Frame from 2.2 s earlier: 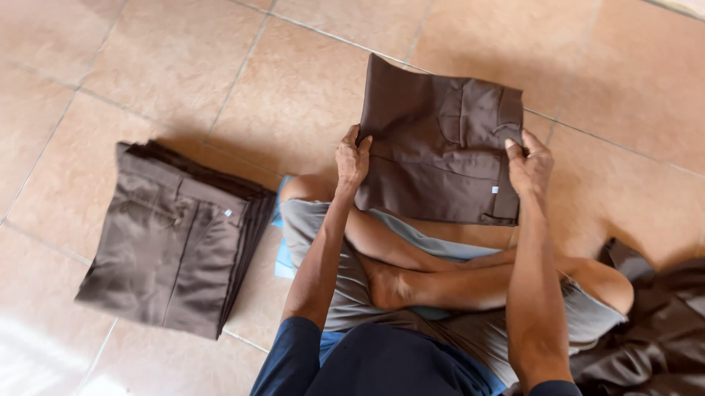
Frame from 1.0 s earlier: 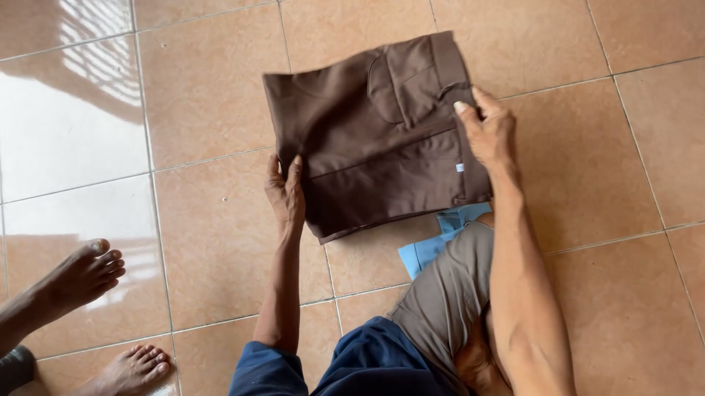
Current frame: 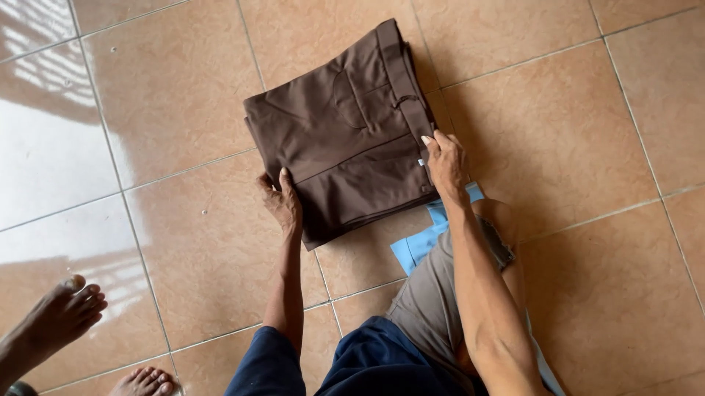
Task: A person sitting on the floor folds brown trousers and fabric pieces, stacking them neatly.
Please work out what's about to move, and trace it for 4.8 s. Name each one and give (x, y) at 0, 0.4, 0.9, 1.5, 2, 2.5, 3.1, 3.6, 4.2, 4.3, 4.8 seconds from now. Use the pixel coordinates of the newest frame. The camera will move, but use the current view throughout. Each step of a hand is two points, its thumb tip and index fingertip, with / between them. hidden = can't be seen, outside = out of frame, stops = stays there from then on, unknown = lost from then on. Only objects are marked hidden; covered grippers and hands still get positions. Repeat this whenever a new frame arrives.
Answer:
folded brown trousers: (342, 137) (352, 135) (332, 195) stops
left hand: (284, 167)/(275, 171) (289, 167)/(268, 169) (457, 167)/(440, 141) outside outside outside outside outside outside outside outside
right hand: (427, 138)/(433, 133) (434, 139)/(442, 128) (578, 220)/(600, 211) outside outside outside outside outside outside outside outside

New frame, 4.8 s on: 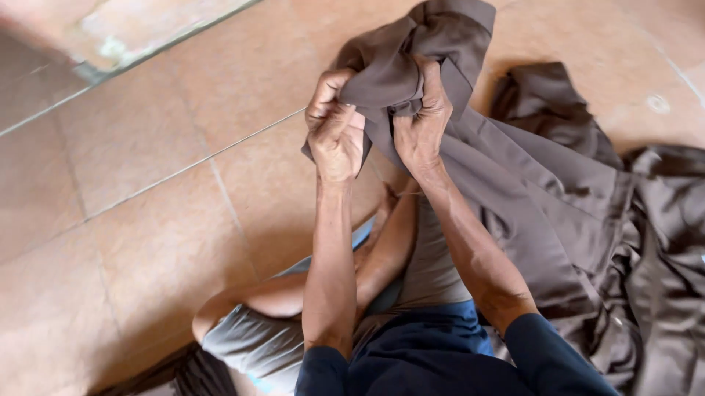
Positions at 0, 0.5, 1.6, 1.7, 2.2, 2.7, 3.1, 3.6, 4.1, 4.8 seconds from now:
loose brown trousers: (474, 143) (252, 183) (285, 169) (254, 174) (259, 188) (273, 191) (278, 213) (234, 198) (262, 206) (277, 202)
right hand: (393, 93)/(405, 62) (184, 148)/(182, 102) (336, 170)/(349, 169) (320, 167)/(329, 167) (287, 170)/(294, 143) (320, 248)/(327, 243) (321, 297)/(318, 298) (348, 197)/(337, 185) (338, 190)/(324, 163) (350, 154)/(356, 172)

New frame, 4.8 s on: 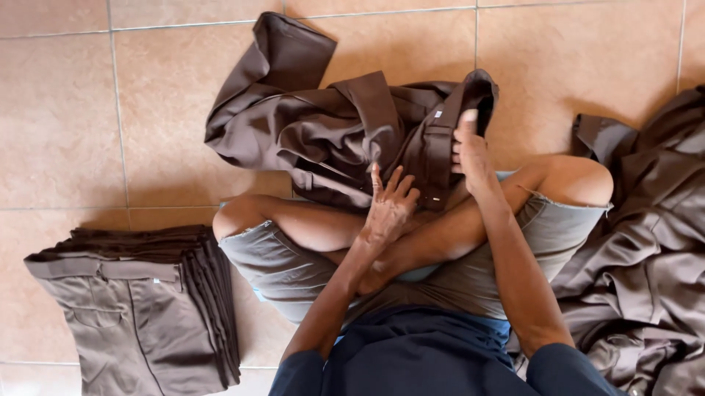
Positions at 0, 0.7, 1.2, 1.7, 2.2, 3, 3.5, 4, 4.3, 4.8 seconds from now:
loose brown trousers: (352, 132) (370, 119) (373, 117) (347, 141) (336, 163) (339, 146) (343, 165) (349, 156) (385, 149) (385, 143)
left hand: (416, 193)/(414, 190) (286, 118)/(282, 112) (376, 151)/(353, 108) (432, 208)/(424, 140) (392, 244)/(392, 212) (272, 184)/(271, 180) (256, 162)/(252, 156) (291, 134)/(285, 129) (366, 130)/(359, 121) (394, 99)/(389, 87)
right hand: (464, 119)/(447, 136) (491, 106)/(502, 86) (466, 118)/(475, 104) (444, 195)/(444, 193) (420, 229)/(440, 204) (470, 133)/(465, 123) (459, 138)/(442, 136) (416, 204)/(429, 200) (521, 159)/(518, 155) (467, 209)/(453, 186)

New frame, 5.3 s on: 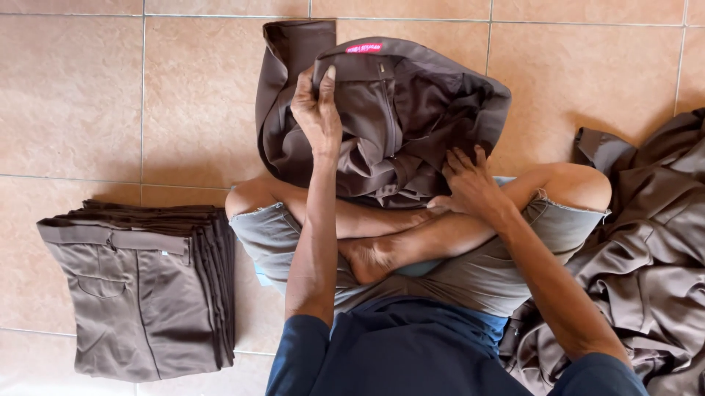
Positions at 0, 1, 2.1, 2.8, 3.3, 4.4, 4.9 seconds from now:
loose brown trousers: (380, 121) (403, 132) (395, 147) (374, 151) (410, 58) (426, 93) (426, 88)
left hand: (333, 70)/(329, 64) (412, 84)/(408, 79) (454, 164)/(465, 148) (529, 195)/(540, 174) (269, 99)/(261, 108) (266, 146)/(252, 147) (286, 124)/(240, 120)
right hand: (439, 197)/(449, 164) (471, 167)/(491, 154) (481, 174)/(476, 159) (297, 182)/(318, 133) (545, 96)/(540, 86) (460, 137)/(479, 128) (453, 113)/(462, 102)

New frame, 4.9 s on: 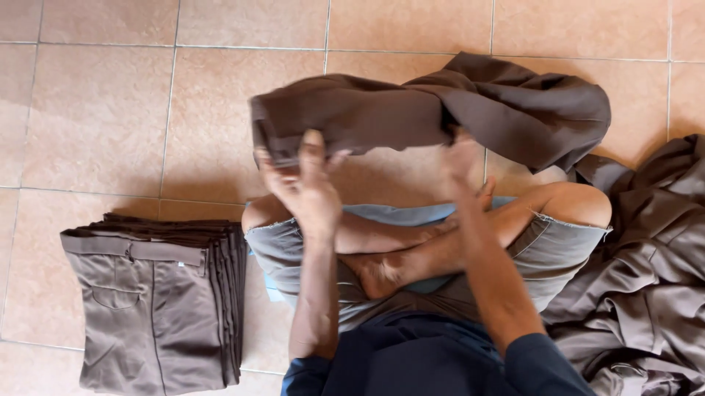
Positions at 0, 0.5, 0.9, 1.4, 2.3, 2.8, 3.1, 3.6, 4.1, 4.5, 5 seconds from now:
loose brown trousers: (430, 112) (437, 115) (435, 119) (431, 137) (429, 134) (413, 133) (417, 143) (418, 151) (413, 144) (408, 140) (409, 146)
left hand: (308, 137)/(264, 133) (300, 115)/(281, 108) (291, 109)/(273, 104) (262, 149)/(256, 147) (247, 148)/(241, 152) (248, 153)/(245, 156) (245, 151)/(241, 154) (246, 146)/(240, 152) (242, 145)/(236, 150) (240, 150)/(236, 154) (246, 151)/(234, 161)
right hand: (452, 138)/(460, 128) (521, 120)/(537, 94) (421, 163)/(426, 150) (524, 129)/(532, 122) (472, 172)/(472, 150) (507, 135)/(509, 126) (498, 180)/(497, 181) (411, 204)/(408, 188) (433, 195)/(428, 191) (443, 157)/(450, 160) (455, 170)/(455, 175)

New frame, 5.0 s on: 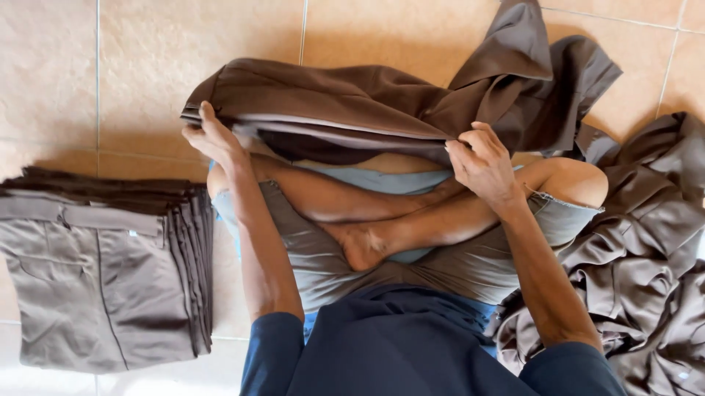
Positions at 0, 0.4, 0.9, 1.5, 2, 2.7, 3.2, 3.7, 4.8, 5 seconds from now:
loose brown trousers: (402, 108) (419, 115) (370, 118) (356, 112) (347, 106) (356, 154) (344, 138) (343, 116) (350, 72) (351, 79)
left hand: (207, 102)/(192, 113) (415, 138)/(411, 101) (304, 72)/(311, 55) (266, 69)/(269, 51) (202, 107)/(203, 95) (231, 190)/(229, 187) (223, 190)/(222, 187) (225, 188)/(220, 182) (210, 127)/(198, 100) (264, 120)/(257, 88)
right hand: (452, 139)/(452, 144) (435, 113)/(436, 116) (415, 112)/(421, 105) (388, 149)/(403, 136) (391, 136)/(392, 112) (496, 157)/(503, 131) (465, 92)/(460, 79) (466, 52)/(471, 39) (455, 124)/(453, 116) (445, 124)/(450, 109)

